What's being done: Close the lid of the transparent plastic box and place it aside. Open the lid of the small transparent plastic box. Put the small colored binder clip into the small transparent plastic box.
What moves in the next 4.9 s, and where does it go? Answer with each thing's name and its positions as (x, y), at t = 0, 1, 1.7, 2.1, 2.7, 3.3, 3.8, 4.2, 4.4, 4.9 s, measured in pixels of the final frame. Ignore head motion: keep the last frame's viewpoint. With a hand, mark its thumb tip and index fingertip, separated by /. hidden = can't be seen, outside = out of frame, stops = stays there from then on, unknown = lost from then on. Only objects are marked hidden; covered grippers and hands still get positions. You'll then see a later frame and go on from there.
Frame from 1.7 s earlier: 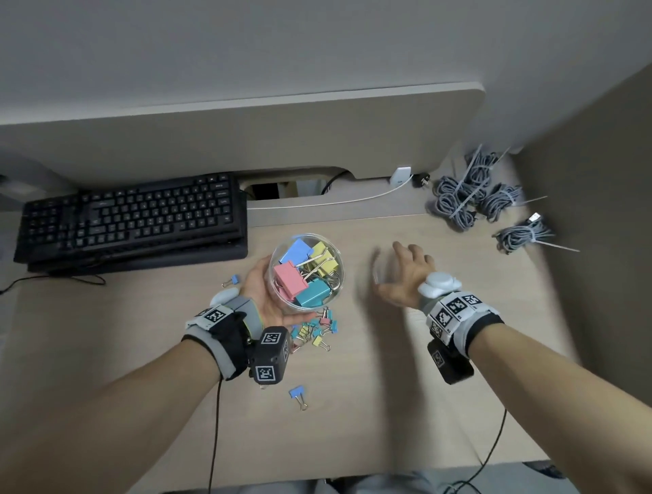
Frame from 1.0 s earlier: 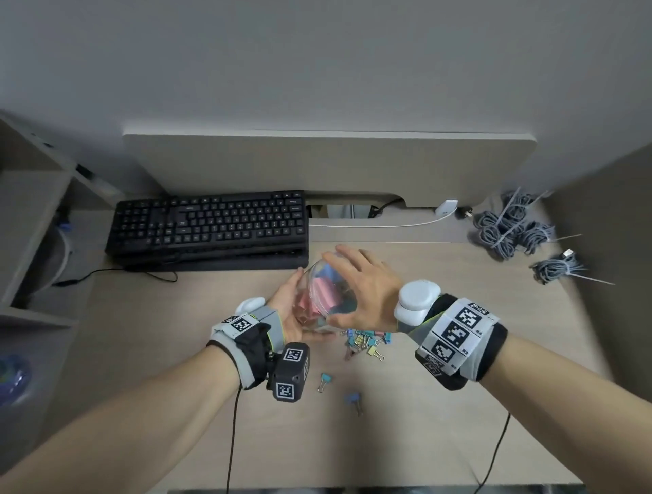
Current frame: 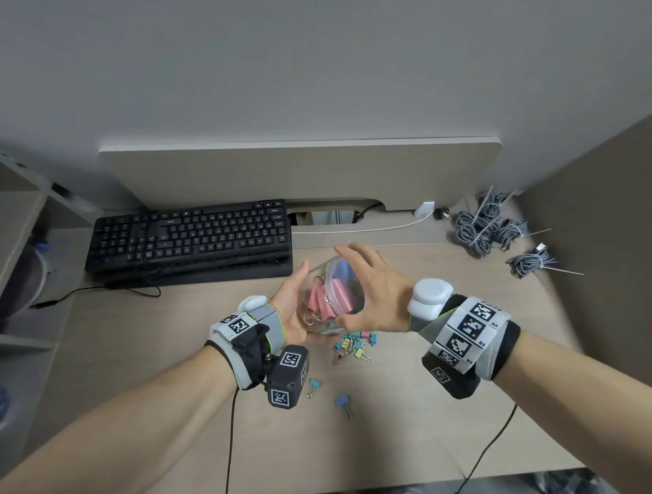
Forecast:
large transparent plastic box of big clips: (328, 297) (463, 285) (514, 300) stops
large transparent round lid: (343, 288) (472, 276) (522, 296) stops
small transparent plastic box: hidden hidden (553, 375) (514, 368) (372, 337) (293, 327) (275, 326) (266, 331) (270, 334) (287, 342)
small transparent round lid: hidden hidden hidden (512, 363) (387, 329) (391, 336) (383, 316) (423, 343) stops
bunch of small colored binder clips: (354, 345) (354, 345) (354, 345) (354, 345) (354, 345) (354, 345) (354, 345) (335, 332) (331, 333) (347, 349)
left hand: (308, 260)/(343, 291) (426, 266)/(420, 280) (428, 297)/(425, 306) (400, 321)/(397, 326) (375, 366)/(366, 318) (308, 354)/(294, 328) (284, 356)/(274, 318) (277, 360)/(262, 323) (277, 362)/(265, 325) (292, 367)/(281, 331)
right hand: (340, 319)/(339, 243) (469, 298)/(480, 246) (535, 319)/(552, 317) (507, 362)/(522, 363) (374, 318)/(381, 327) (384, 339)/(397, 323) (376, 333)/(393, 302) (329, 369)/(331, 320) (344, 354)/(338, 328) (358, 336)/(353, 342)

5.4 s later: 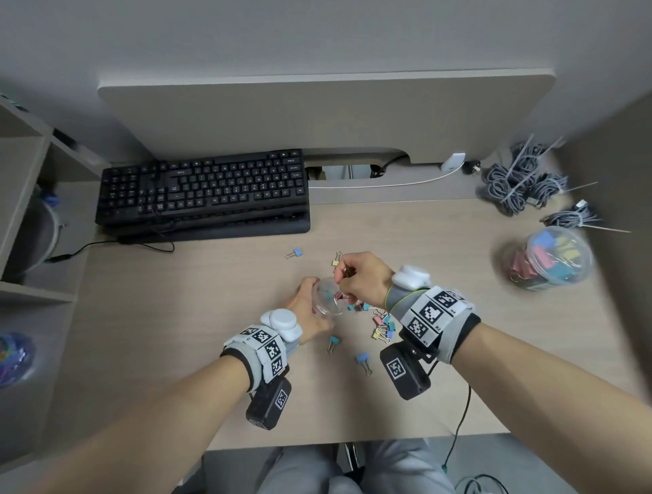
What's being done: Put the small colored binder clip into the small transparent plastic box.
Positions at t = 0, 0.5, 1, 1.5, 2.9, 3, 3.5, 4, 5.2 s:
small transparent plastic box: (329, 296) (326, 292) (311, 296) (300, 299) (296, 291) (288, 291) (255, 296) (281, 291) (301, 299)
bunch of small colored binder clips: (375, 317) (375, 317) (375, 317) (339, 290) (335, 312) (335, 312) (335, 312) (332, 300) (347, 324)
left hand: (333, 322)/(321, 285) (332, 316)/(319, 280) (317, 322)/(302, 286) (304, 327)/(292, 290) (303, 316)/(296, 283) (299, 316)/(289, 282) (265, 321)/(249, 287) (289, 317)/(274, 280) (306, 324)/(300, 291)
right hand: (348, 284)/(338, 284) (332, 266)/(327, 273) (373, 337)/(378, 295) (361, 315)/(348, 284) (305, 271)/(301, 271) (311, 264)/(306, 260) (314, 280)/(293, 259) (340, 306)/(334, 280) (310, 294)/(306, 284)

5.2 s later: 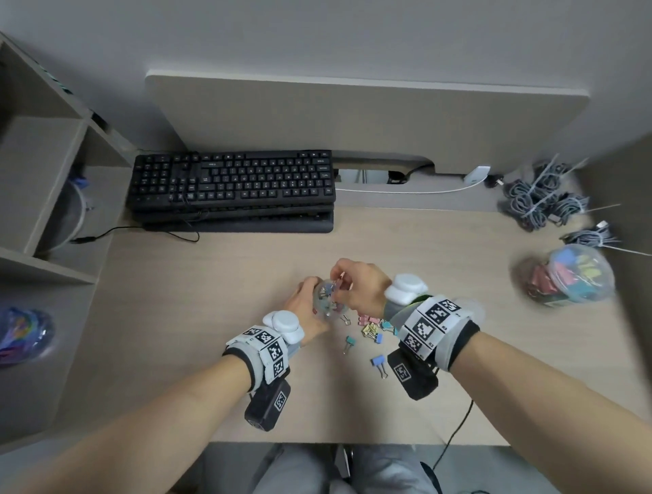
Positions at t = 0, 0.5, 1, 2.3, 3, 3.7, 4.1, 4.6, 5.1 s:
small transparent plastic box: (326, 296) (310, 305) (299, 310) (311, 317) (324, 312) (289, 317) (280, 320) (276, 324) (299, 317)
bunch of small colored binder clips: (371, 327) (371, 327) (349, 314) (356, 350) (356, 350) (356, 350) (337, 338) (343, 341) (348, 345)
left hand: (328, 322)/(323, 290) (312, 332)/(300, 293) (304, 337)/(289, 298) (311, 343)/(301, 306) (327, 338)/(317, 299) (290, 342)/(283, 302) (281, 349)/(275, 307) (280, 350)/(273, 309) (300, 344)/(295, 302)
right hand: (336, 293)/(333, 282) (378, 313)/(396, 296) (371, 320)/(365, 302) (379, 321)/(373, 316) (351, 299)/(343, 294) (332, 345)/(347, 315) (311, 329)/(327, 280) (333, 330)/(322, 311) (324, 295)/(322, 289)

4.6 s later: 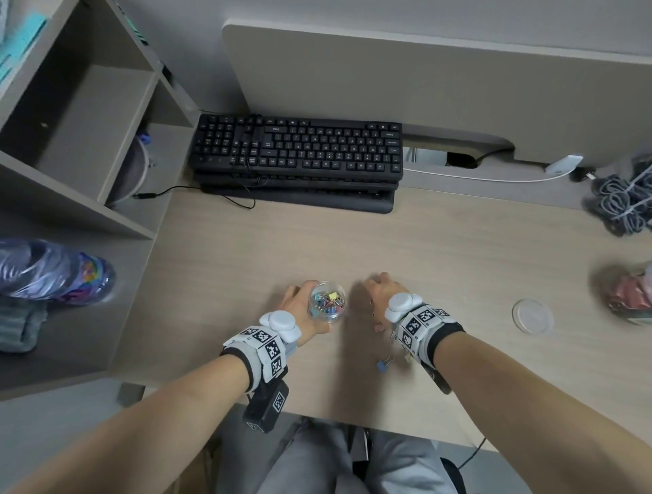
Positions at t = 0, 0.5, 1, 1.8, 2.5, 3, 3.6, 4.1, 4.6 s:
small transparent plastic box: (327, 301) (351, 297) (376, 294) (360, 310) (357, 313) (354, 310) (381, 299) (375, 301) (340, 314)
bunch of small colored binder clips: (395, 328) (400, 333) (400, 333) (401, 329) (385, 328) (386, 314) (393, 302) (377, 302) (342, 315)
left hand: (330, 328)/(325, 286) (350, 325)/(347, 281) (388, 318)/(378, 278) (358, 338)/(356, 292) (356, 342)/(353, 294) (355, 336)/(352, 291) (382, 327)/(384, 284) (371, 328)/(372, 284) (342, 342)/(335, 295)
right hand: (384, 316)/(372, 295) (385, 277)/(384, 272) (390, 288)/(391, 286) (410, 357)/(413, 323) (396, 340)/(390, 313) (412, 318)/(409, 314) (399, 288)/(398, 291) (417, 312)/(413, 300) (405, 344)/(392, 297)

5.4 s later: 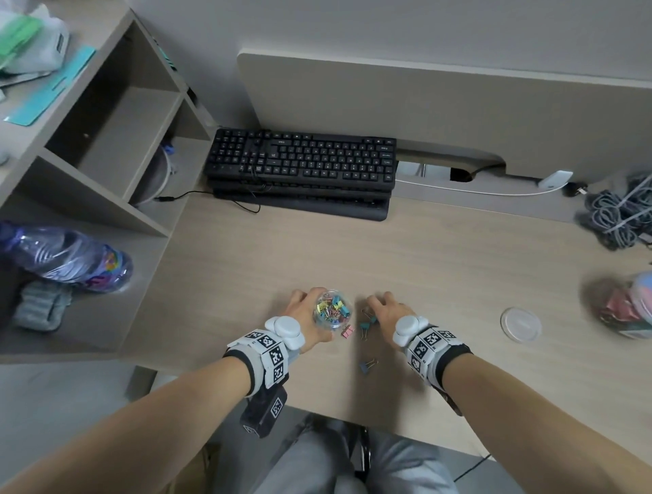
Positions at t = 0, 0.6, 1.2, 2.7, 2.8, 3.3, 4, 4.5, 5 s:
small transparent plastic box: (332, 310) (332, 310) (352, 304) (307, 306) (310, 303) (314, 299) (326, 302) (330, 302) (335, 306)
bunch of small colored binder clips: (332, 310) (332, 310) (351, 304) (307, 306) (310, 303) (314, 299) (326, 302) (330, 302) (335, 306)
small blue binder clip: (367, 367) (367, 367) (367, 367) hidden (371, 343) hidden hidden hidden (388, 329)
left hand: (332, 336)/(328, 293) (332, 336)/(329, 293) (354, 330)/(351, 295) (307, 333)/(303, 294) (310, 330)/(305, 291) (313, 322)/(308, 284) (324, 327)/(320, 288) (329, 328)/(324, 288) (333, 332)/(330, 291)
right hand: (393, 326)/(373, 304) (399, 316)/(388, 312) (366, 300)/(356, 295) (359, 342)/(353, 310) (371, 348)/(348, 311) (366, 335)/(340, 322) (392, 318)/(380, 315) (392, 344)/(373, 326) (398, 321)/(390, 317)

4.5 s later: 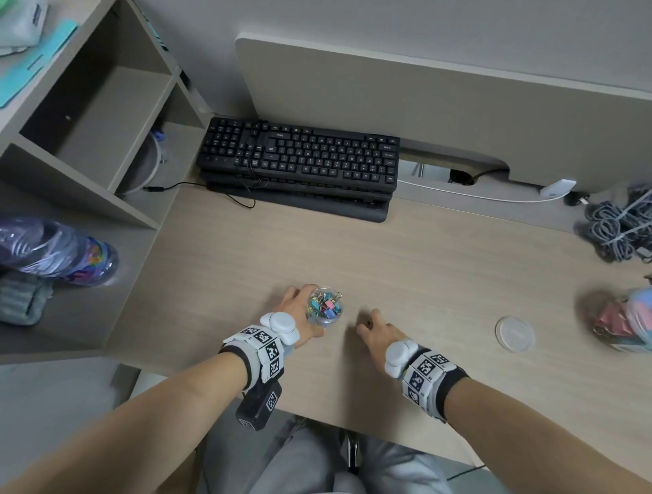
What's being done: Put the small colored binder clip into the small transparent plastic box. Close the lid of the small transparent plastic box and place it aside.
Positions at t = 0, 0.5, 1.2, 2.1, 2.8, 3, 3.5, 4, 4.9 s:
small transparent plastic box: (325, 306) (330, 310) (324, 317) (336, 314) (393, 286) (431, 281) (469, 273) (463, 270) (448, 261)
small transparent round lid: (515, 334) (515, 334) (515, 334) (515, 334) (514, 330) (513, 328) (512, 325) (510, 272) (466, 256)
bunch of small colored binder clips: (325, 306) (330, 310) (324, 317) (336, 314) (393, 286) (431, 281) (469, 273) (463, 270) (447, 262)
small blue binder clip: hidden (383, 335) hidden (383, 312) hidden hidden hidden hidden hidden
left hand: (323, 333)/(319, 291) (327, 337)/(325, 295) (322, 344)/(319, 300) (333, 340)/(331, 298) (394, 307)/(392, 267) (436, 307)/(426, 268) (470, 301)/(462, 259) (463, 299)/(459, 254) (444, 288)/(448, 251)
right hand: (386, 350)/(367, 330) (393, 327)/(385, 324) (390, 337)/(370, 316) (393, 314)/(391, 314) (416, 278)/(407, 269) (468, 273)/(464, 259) (507, 344)/(517, 311) (503, 282)/(510, 250) (456, 255)/(466, 233)

